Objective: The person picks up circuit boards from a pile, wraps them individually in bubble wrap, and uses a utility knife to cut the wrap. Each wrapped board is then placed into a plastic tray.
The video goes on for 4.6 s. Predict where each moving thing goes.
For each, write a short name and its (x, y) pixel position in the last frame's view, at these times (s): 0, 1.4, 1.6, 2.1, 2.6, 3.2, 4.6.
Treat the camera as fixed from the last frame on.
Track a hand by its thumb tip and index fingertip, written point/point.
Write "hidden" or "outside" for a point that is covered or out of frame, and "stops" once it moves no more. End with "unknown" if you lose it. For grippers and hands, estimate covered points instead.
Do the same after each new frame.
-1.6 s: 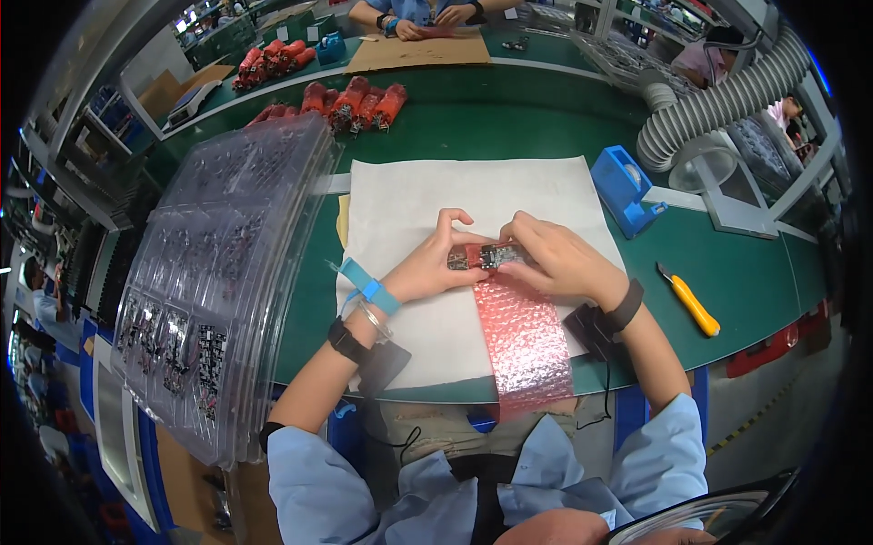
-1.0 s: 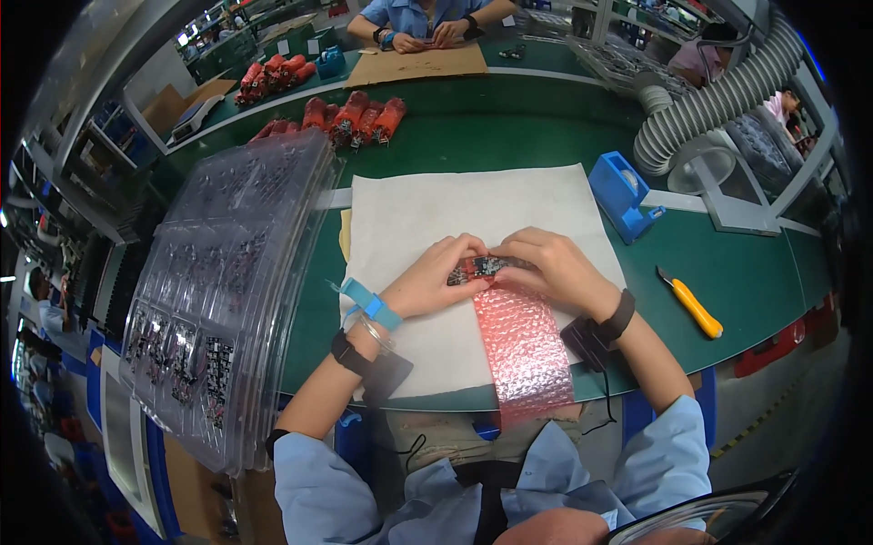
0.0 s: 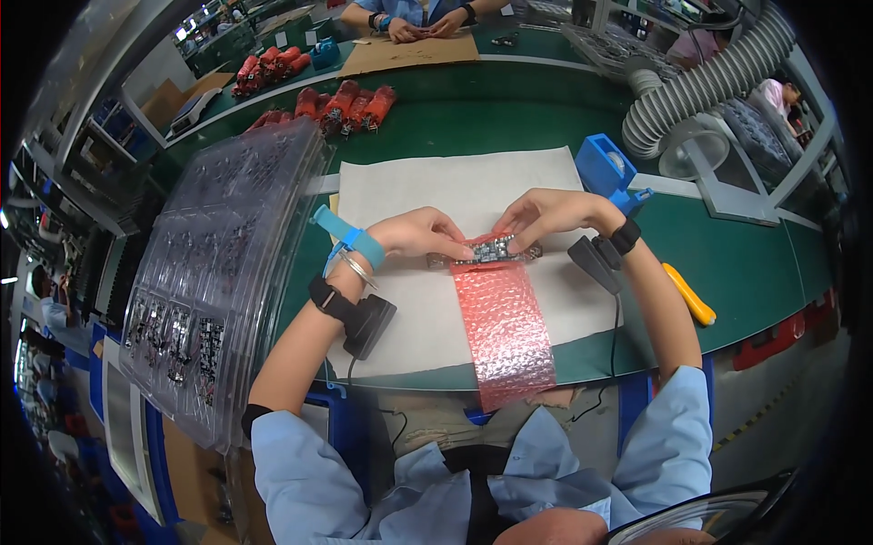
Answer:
circuit boards rolled in pink bubble wrap: (487, 252) (494, 266) (496, 263) (512, 257) (494, 228) stops
pink bubble wrap strip: (505, 338) (505, 338) (505, 338) (491, 340) (487, 324) (495, 325) (495, 325)
yellow utility knife: (689, 296) (689, 296) (689, 296) (689, 296) (689, 296) (681, 279) (664, 274)
left hand: (471, 259)/(456, 248) (480, 287)/(468, 262) (488, 285)/(481, 262) (485, 273)/(494, 249) (469, 258)/(477, 235) (463, 295)/(475, 248) (473, 271)/(476, 241)
right hand: (511, 252)/(497, 238) (519, 287)/(513, 261) (526, 284)/(520, 264) (515, 365)/(495, 335) (510, 343)/(489, 311) (678, 294)/(686, 271) (659, 288)/(670, 275)

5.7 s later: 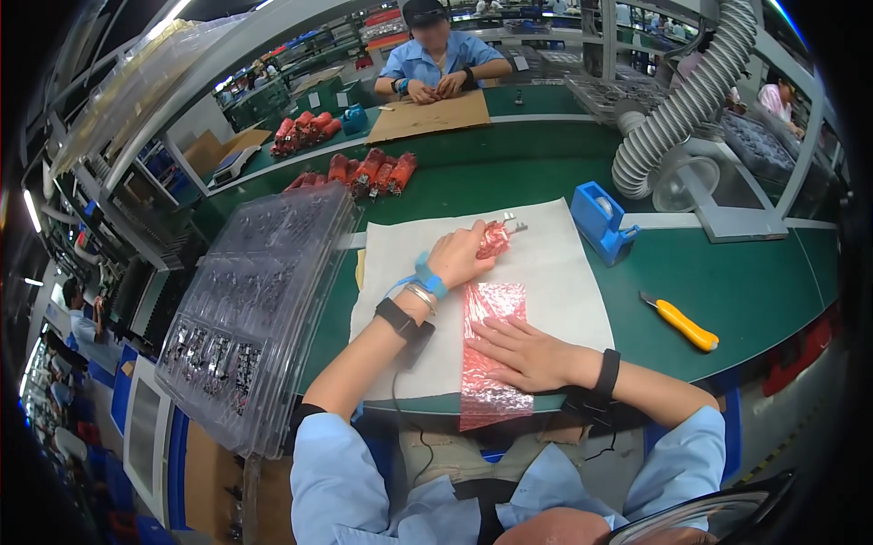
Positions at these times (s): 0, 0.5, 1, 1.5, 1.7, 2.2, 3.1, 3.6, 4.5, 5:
circuit boards rolled in pink bubble wrap: (492, 240) (430, 180) (509, 235) (525, 260) (528, 260) stops
pink bubble wrap strip: (491, 354) (494, 366) (511, 344) stops
left hand: (493, 261)/(477, 233) (436, 199)/(426, 169) (524, 226)/(522, 228) (538, 256)/(536, 261) (541, 256)/(539, 259) unknown
right hand: (493, 376)/(472, 338) (496, 386)/(472, 349) (512, 306)/(498, 288) (632, 218)/(637, 222) (628, 227)/(635, 229) (635, 223)/(638, 231) (640, 247)/(634, 244) stops

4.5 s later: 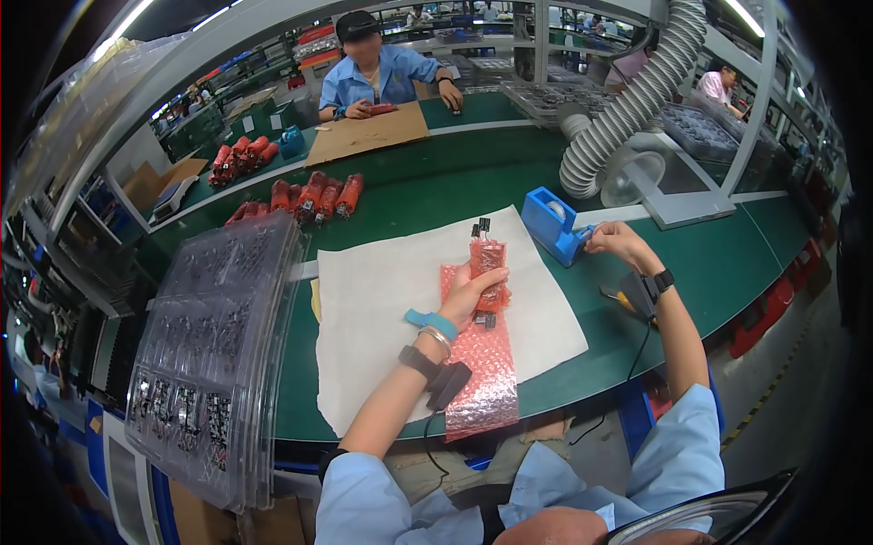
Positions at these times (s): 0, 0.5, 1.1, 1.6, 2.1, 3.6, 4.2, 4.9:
circuit boards rolled in pink bubble wrap: (488, 272) (490, 273) (491, 274) (482, 270) (476, 272) (476, 270) (470, 272) (436, 262)
right hand: (589, 242)/(588, 244) (592, 244)/(590, 246) (602, 263)/(611, 267) (516, 277)/(518, 277) (490, 270)/(500, 278) (496, 273)/(499, 279) (482, 276)/(496, 282) (482, 318)/(477, 294)

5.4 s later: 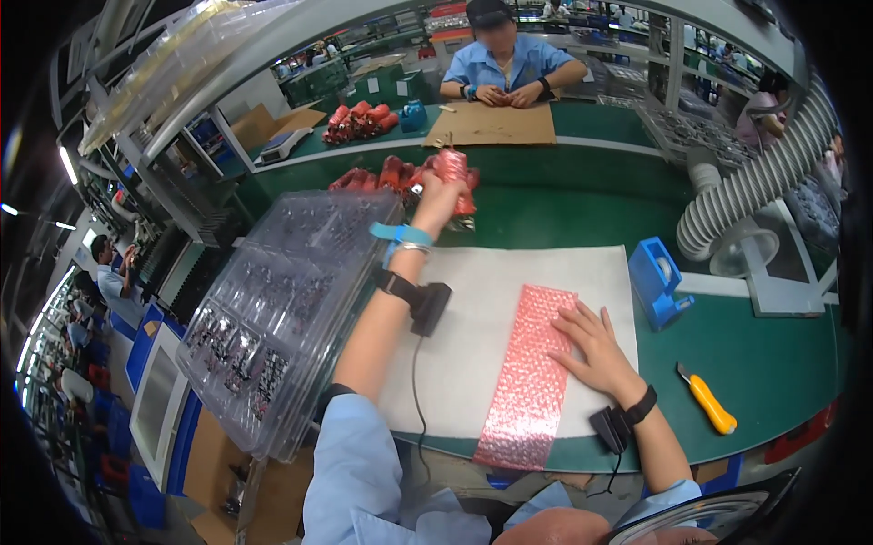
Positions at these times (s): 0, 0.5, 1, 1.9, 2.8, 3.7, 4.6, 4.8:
circuit boards rolled in pink bubble wrap: (453, 177) (385, 159) (406, 169) hidden hidden hidden hidden hidden
bunch of small circuit boards: hidden hidden hidden hidden (211, 329) (209, 334) (422, 307) (422, 307)
left hand: (462, 181)/(445, 174) (411, 169)/(390, 156) (413, 169)/(396, 166) (244, 282)/(230, 284) (215, 329)/(203, 318) (207, 324)/(199, 315) (389, 283)/(371, 276) (259, 300)/(259, 300)
right hand: (552, 358)/(553, 325) (552, 369)/(554, 335) (551, 369)/(554, 336) (558, 347)/(561, 316) (562, 346)/(561, 317) (560, 351)/(560, 320) (560, 349)/(559, 319) (566, 347)/(565, 318)

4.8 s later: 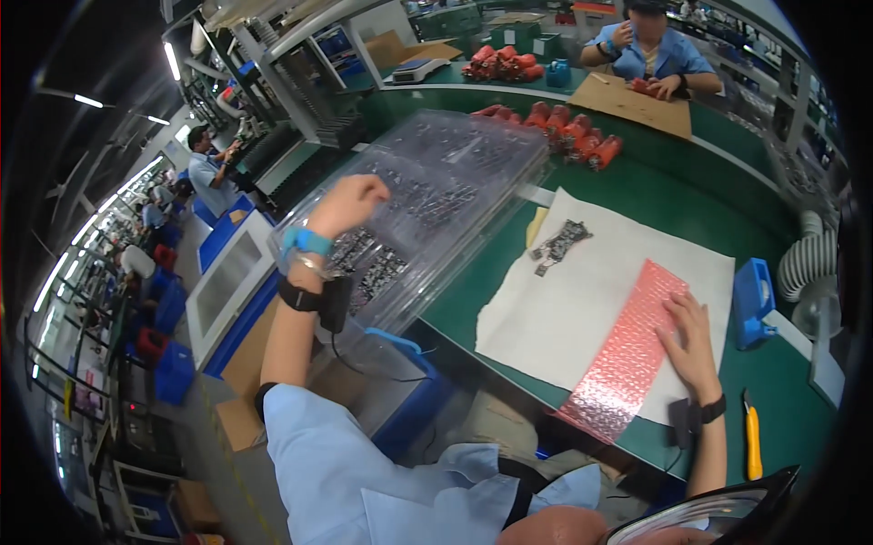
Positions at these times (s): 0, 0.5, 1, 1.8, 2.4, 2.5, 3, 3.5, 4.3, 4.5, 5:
bunch of small circuit boards: hidden (316, 236) (423, 177) (564, 224) stops
bunch of small circuit boards: hidden hidden hidden hidden (339, 252) (339, 249) (459, 229) (573, 230) stops
single small circuit board: hidden hidden hidden hidden hidden hidden hidden hidden (665, 260) (646, 266) (648, 273)
left hand: (385, 197)/(383, 198) (320, 238)/(310, 233) (411, 200)/(402, 187) (388, 198)/(383, 195) (343, 255)/(330, 251) (340, 252)/(327, 250) (454, 249)/(430, 226) (565, 235)/(544, 233) (652, 252)/(655, 251) (642, 262)/(645, 253) (642, 274)/(653, 260)
right hand: (661, 334)/(668, 306) (652, 333)/(661, 304) (651, 334)/(661, 306) (657, 336)/(665, 307) (657, 333)/(662, 305) (657, 333)/(663, 305) (657, 330)/(665, 303) (654, 331)/(663, 302) (642, 317)/(644, 281) (648, 317)/(655, 282) (661, 295)/(670, 267)

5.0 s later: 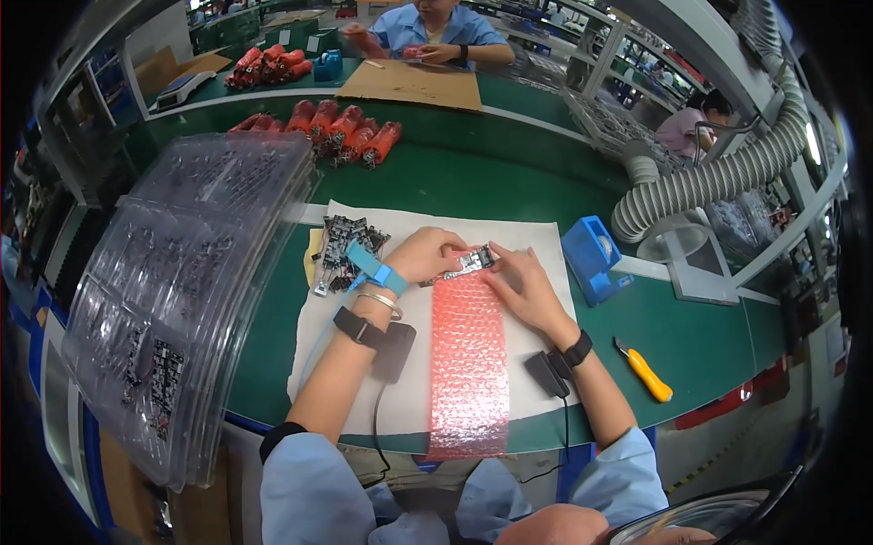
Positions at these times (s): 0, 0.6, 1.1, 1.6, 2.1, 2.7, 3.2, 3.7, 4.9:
single small circuit board: (464, 264) (473, 259) (474, 231) (470, 255) (470, 254) (470, 252) (470, 254) (468, 253) (461, 252)
left hand: (457, 268)/(465, 249) (455, 268)/(464, 253) (460, 249)/(460, 241) (448, 261)/(448, 258) (452, 261)/(448, 257) (448, 264)/(444, 258) (451, 264)/(446, 261) (449, 261)/(444, 249) (446, 262)/(435, 244)
right hand: (486, 284)/(489, 252) (487, 313)/(491, 286) (494, 310)/(492, 281) (486, 305)/(479, 275) (485, 305)/(477, 273) (485, 304)/(479, 277) (488, 305)/(482, 283) (488, 252)/(489, 240) (478, 258)/(475, 250)

